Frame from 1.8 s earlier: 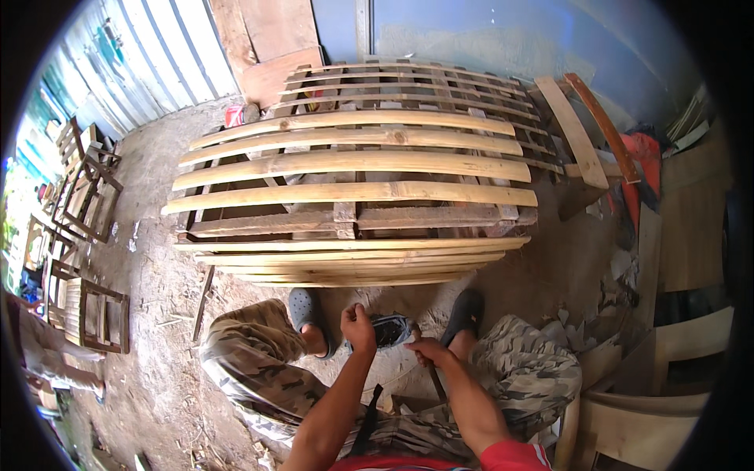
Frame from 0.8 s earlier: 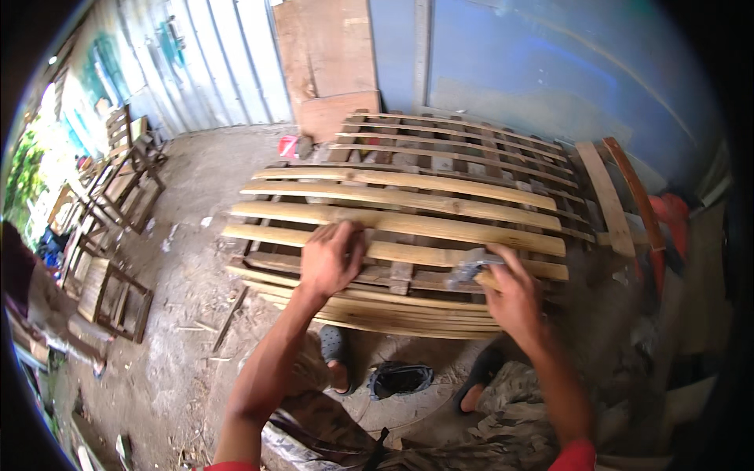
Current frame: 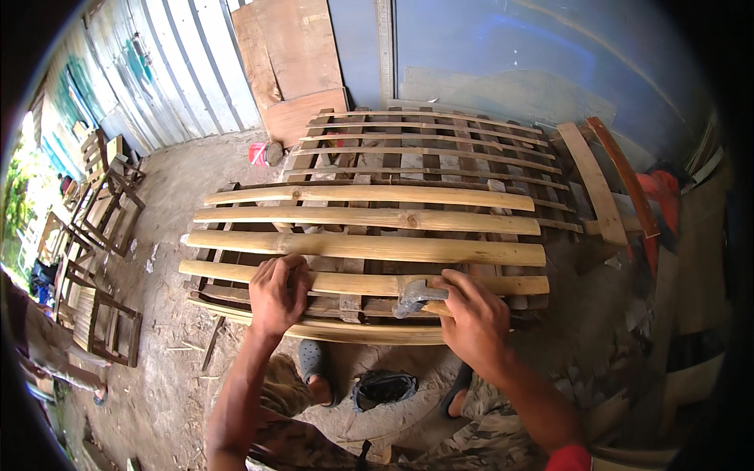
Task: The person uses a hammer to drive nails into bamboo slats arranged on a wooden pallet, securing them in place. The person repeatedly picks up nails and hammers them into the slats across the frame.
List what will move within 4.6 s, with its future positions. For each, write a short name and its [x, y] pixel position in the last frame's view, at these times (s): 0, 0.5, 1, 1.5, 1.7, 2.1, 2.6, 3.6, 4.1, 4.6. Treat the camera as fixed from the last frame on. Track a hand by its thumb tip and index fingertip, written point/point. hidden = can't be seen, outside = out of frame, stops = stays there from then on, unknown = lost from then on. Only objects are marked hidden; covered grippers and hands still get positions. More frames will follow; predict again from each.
claw hammer with wooden handle: [434, 305] [427, 286] [425, 267] [425, 269] [426, 269] [426, 270] [427, 270] [393, 273] [405, 259] [401, 261]
small metal nail: hidden [351, 262] [355, 274] [357, 274] [357, 274] [358, 275] [361, 277] [366, 276] stops
left hand: [304, 272]/[301, 264] [342, 273]/[344, 261] [349, 279]/[353, 273] [350, 278]/[350, 272] [349, 279]/[348, 272] [351, 280]/[349, 272] [353, 282]/[353, 272] [360, 281]/[364, 271] stops
right hand: [450, 308]/[441, 283] [424, 297]/[433, 283] [414, 281]/[432, 275] [412, 280]/[435, 275] [413, 283]/[433, 274] [415, 283]/[434, 274] [413, 285]/[437, 276] [401, 290]/[409, 263] [400, 282]/[405, 252] [400, 281]/[406, 251]

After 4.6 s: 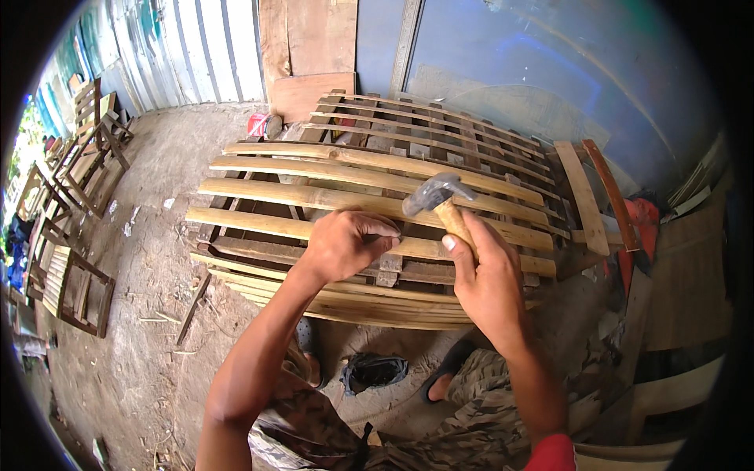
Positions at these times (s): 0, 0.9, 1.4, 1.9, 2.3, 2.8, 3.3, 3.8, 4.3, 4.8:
claw hammer with wooden handle: [454, 224] [452, 248] [461, 239] [460, 235] [437, 244] [467, 226] [448, 243] [440, 247] [438, 248] [460, 243]
right hand: [450, 242]/[458, 215] [447, 268]/[450, 243] [461, 268]/[466, 228] [459, 272]/[465, 230] [453, 274]/[456, 227] [457, 266]/[465, 218] [452, 275]/[460, 228] [449, 277]/[455, 228] [448, 274]/[455, 224] [458, 273]/[468, 227]

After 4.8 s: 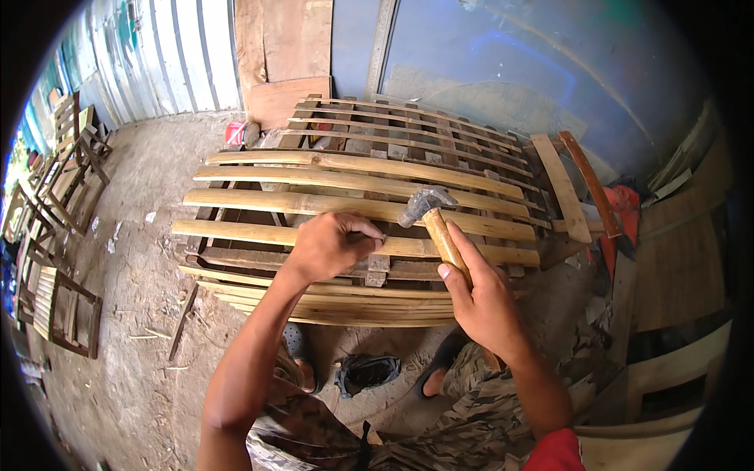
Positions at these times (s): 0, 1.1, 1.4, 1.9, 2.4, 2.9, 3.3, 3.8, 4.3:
claw hammer with wooden handle: [444, 240] [432, 243] [423, 241] [424, 245] [431, 226] [450, 232] [439, 233] [419, 248] [443, 231]
left hand: [376, 245]/[377, 236] [354, 220]/[333, 241] [351, 224]/[330, 248] [352, 223]/[329, 248] [351, 223]/[331, 246] [354, 224]/[334, 244] stops
right hand: [444, 269]/[451, 224] [437, 272]/[441, 227] [433, 273]/[436, 226] [434, 273]/[436, 222] [438, 265]/[445, 209] [438, 269]/[450, 220] [429, 276]/[439, 220] [429, 279]/[430, 226] [441, 268]/[453, 213]

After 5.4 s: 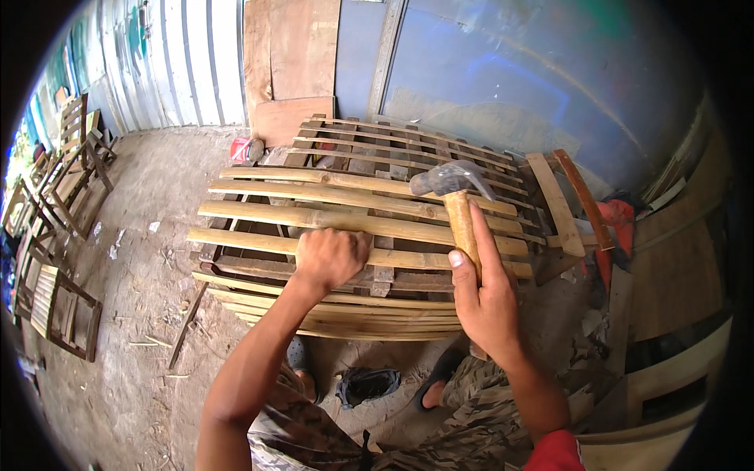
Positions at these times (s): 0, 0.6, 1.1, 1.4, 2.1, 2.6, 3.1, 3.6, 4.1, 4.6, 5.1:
claw hammer with wooden handle: [462, 224] [443, 226] [422, 256] [469, 225] [443, 240] [457, 231] [463, 236] [423, 266] [415, 262] [437, 240] [423, 251]
right hand: [450, 260]/[467, 209] [447, 257]/[457, 209] [432, 279]/[439, 234] [444, 265]/[461, 217] [445, 273]/[455, 223] [449, 269]/[462, 218] [440, 270]/[453, 222] [428, 286]/[435, 246] [426, 286]/[429, 240] [437, 272]/[444, 228] [428, 276]/[434, 239]

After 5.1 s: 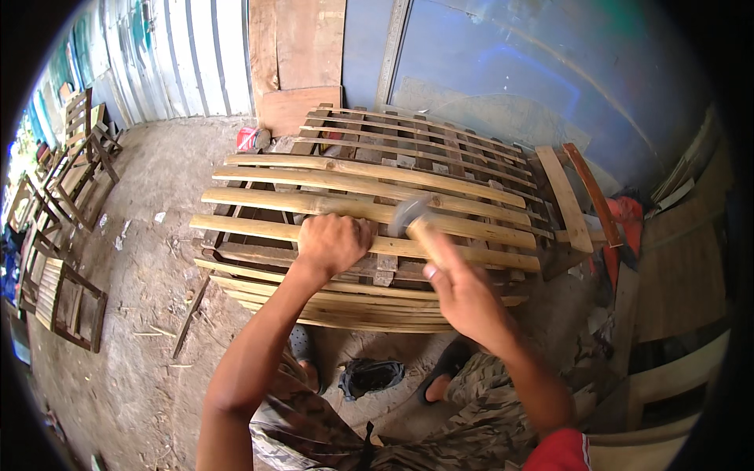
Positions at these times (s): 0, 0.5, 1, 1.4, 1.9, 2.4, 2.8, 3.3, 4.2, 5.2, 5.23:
claw hammer with wooden handle: [428, 240] [426, 228] [420, 239] [426, 239] [416, 250] [562, 269] [547, 282] [547, 278] [587, 312] [525, 308] [525, 308]
wooden frame with bamboo slats: [372, 231] [372, 231] [372, 231] [372, 231] [372, 231] [372, 231] [374, 244] [366, 245] [416, 263] stops
left hand: [364, 223]/[344, 242] [362, 224]/[343, 243] [363, 224]/[345, 243] [364, 224]/[343, 242] [361, 221]/[341, 237] [272, 214]/[264, 200] [184, 218]/[173, 224] [181, 228]/[196, 222] [232, 230]/[247, 231] [242, 236]/[253, 235] [242, 237]/[253, 236]
right hand: [433, 266]/[439, 228] [434, 256]/[435, 218] [432, 259]/[429, 218] [430, 268]/[434, 229] [416, 277]/[427, 243] [542, 269]/[542, 271] [529, 270]/[525, 279] [527, 271]/[529, 275] [572, 307]/[573, 306] [504, 317]/[508, 316] [503, 318]/[507, 317]

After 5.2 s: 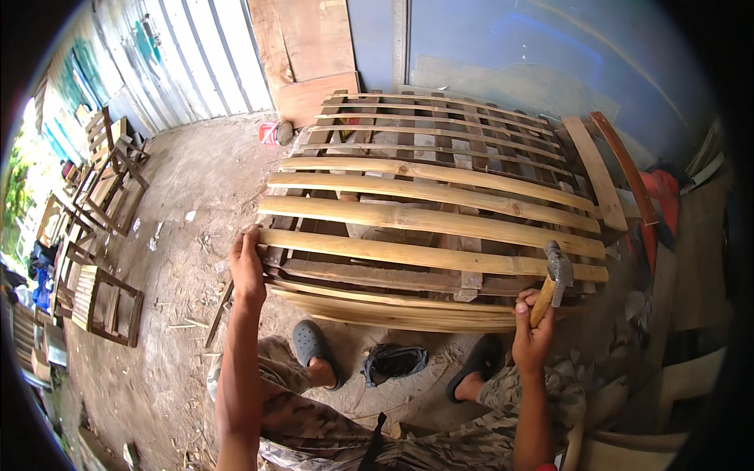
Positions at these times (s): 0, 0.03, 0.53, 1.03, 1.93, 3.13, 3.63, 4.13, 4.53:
claw hammer with wooden handle: [545, 294] [545, 295] [504, 320] [415, 363] [427, 383] [428, 385] [426, 384] [428, 381] [449, 365]
left hand: [251, 226]/[262, 225] [251, 227]/[262, 225] [243, 224]/[256, 219] [304, 337]/[317, 340] [381, 350]/[384, 349] [392, 357]/[390, 351] [393, 353]/[391, 351] [392, 354]/[394, 358] [402, 351]/[403, 356]
right hand: [521, 303]/[526, 303] [521, 305]/[525, 304] [485, 327]/[487, 323] [424, 376]/[433, 369] [429, 392]/[431, 394] [425, 396]/[434, 397] [424, 394]/[431, 394] [424, 389]/[435, 389] [453, 381]/[459, 373]

